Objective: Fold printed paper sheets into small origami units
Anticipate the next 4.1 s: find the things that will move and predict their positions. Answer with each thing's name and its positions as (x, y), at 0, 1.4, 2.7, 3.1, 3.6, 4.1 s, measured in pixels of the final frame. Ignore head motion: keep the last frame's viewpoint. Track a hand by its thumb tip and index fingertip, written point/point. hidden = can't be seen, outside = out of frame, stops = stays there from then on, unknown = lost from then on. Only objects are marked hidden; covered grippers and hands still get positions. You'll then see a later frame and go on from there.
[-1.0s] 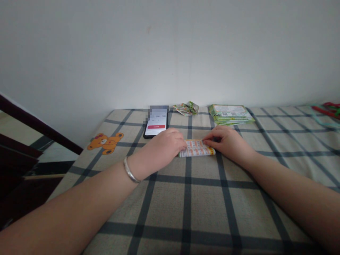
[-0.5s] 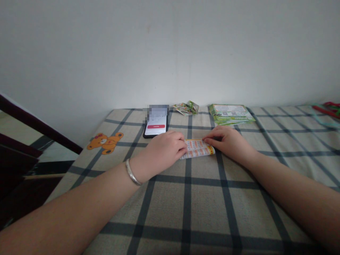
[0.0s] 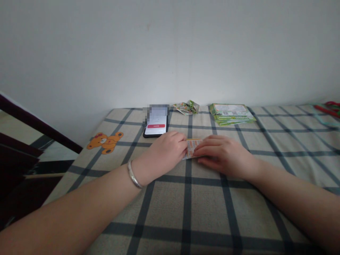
left hand: (187, 150)/(184, 151) (186, 159)/(187, 165) (177, 156)/(187, 165) (174, 158)/(180, 167) (177, 160)/(181, 165) (176, 160)/(181, 166)
right hand: (199, 160)/(195, 158) (203, 164)/(192, 161) (212, 161)/(207, 167) (216, 158)/(210, 166) (224, 158)/(216, 166) (227, 156)/(218, 165)

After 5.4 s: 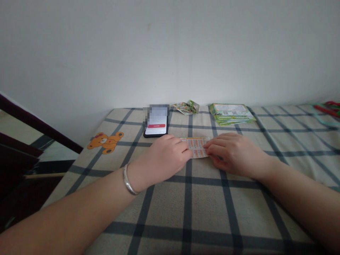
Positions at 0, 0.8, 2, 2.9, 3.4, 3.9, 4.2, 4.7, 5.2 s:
printed paper sheet with orange and yellow text: (197, 148) (196, 148) (202, 152) (199, 153) (199, 153) (199, 153) (199, 153) (201, 153) (201, 155)
left hand: (187, 159)/(185, 158) (185, 155)/(182, 156) (183, 157)/(192, 156) (180, 154)/(192, 154) (179, 149)/(188, 151) (181, 149)/(189, 151) (182, 152)/(192, 151) (185, 153)/(191, 152) (187, 155)/(193, 148)

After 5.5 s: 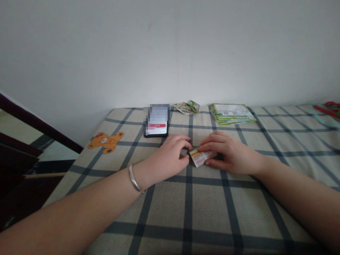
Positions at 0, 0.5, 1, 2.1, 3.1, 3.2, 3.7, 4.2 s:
left hand: (186, 155)/(191, 150) (190, 153)/(192, 150) (194, 153)/(192, 150) (191, 151)/(193, 148) (191, 146)/(189, 145) (190, 146)/(189, 145) stops
right hand: (206, 164)/(198, 154) (206, 163)/(195, 151) (203, 161)/(199, 147) (204, 148)/(204, 147) (203, 145)/(205, 144) (203, 145)/(205, 144) (205, 144)/(205, 143) (204, 144)/(203, 146)

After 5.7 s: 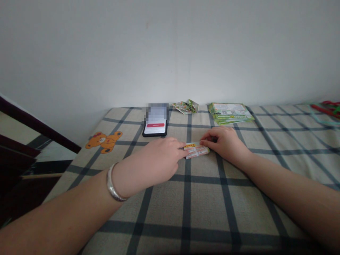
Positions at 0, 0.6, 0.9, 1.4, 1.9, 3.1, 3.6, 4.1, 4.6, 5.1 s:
left hand: (176, 160)/(189, 156) (176, 162)/(189, 157) (175, 161)/(190, 159) (179, 169)/(188, 165) (176, 167)/(186, 166) (174, 164)/(186, 165) (175, 163)/(187, 164) (178, 160)/(186, 163) (181, 157)/(186, 160) (187, 158)/(187, 155)
right hand: (202, 141)/(203, 143) (201, 159)/(194, 159) (200, 159)/(195, 160) (200, 159)/(196, 160) (200, 160)/(194, 160) (208, 158)/(201, 163) (219, 154)/(210, 161) (222, 154)/(210, 162) (217, 155)/(212, 163) (210, 152)/(204, 148)

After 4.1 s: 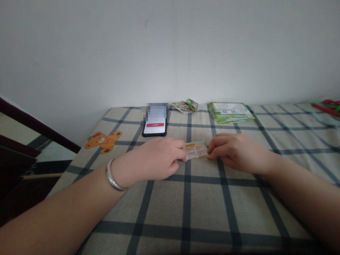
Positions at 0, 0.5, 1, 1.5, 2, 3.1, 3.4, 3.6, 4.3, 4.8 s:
printed paper sheet with orange and yellow text: (196, 150) (196, 150) (196, 150) (196, 147) (198, 144) (193, 141) (193, 142) stops
left hand: (177, 160)/(186, 163) (181, 157)/(186, 160) (187, 157)/(187, 154) (188, 155)/(193, 139) (188, 149)/(195, 145) (187, 152)/(189, 152) (188, 153)/(190, 153) (188, 155)/(192, 154) (191, 169)/(200, 158) (189, 166)/(199, 156)
right hand: (222, 154)/(210, 162) (217, 154)/(212, 162) (210, 152)/(203, 148) (202, 152)/(194, 132) (207, 142)/(200, 139) (202, 159)/(194, 158) (207, 156)/(200, 158) (211, 156)/(203, 158) (208, 145)/(205, 146) (204, 142)/(201, 140)

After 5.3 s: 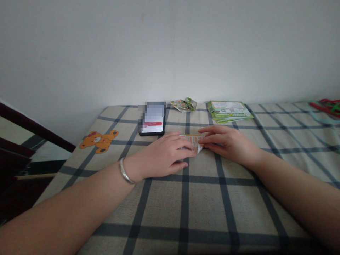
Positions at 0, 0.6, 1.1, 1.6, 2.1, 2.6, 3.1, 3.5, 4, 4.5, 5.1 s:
left hand: (187, 164)/(198, 156) (187, 164)/(196, 155) (188, 164)/(198, 154) (188, 163)/(199, 153) (188, 162)/(200, 154) (185, 158)/(195, 145) (186, 158)/(196, 154) (186, 159)/(198, 150) (187, 161)/(197, 150) (190, 162)/(194, 152) (190, 166)/(195, 152)
right hand: (207, 145)/(198, 143) (203, 145)/(195, 143) (204, 143)/(199, 141) (205, 144)/(197, 143) (205, 144)/(197, 144) (204, 143)/(195, 143) (205, 141)/(194, 143) (205, 142)/(195, 143) (205, 143)/(195, 142) (203, 152)/(197, 151) (202, 151)/(201, 153)

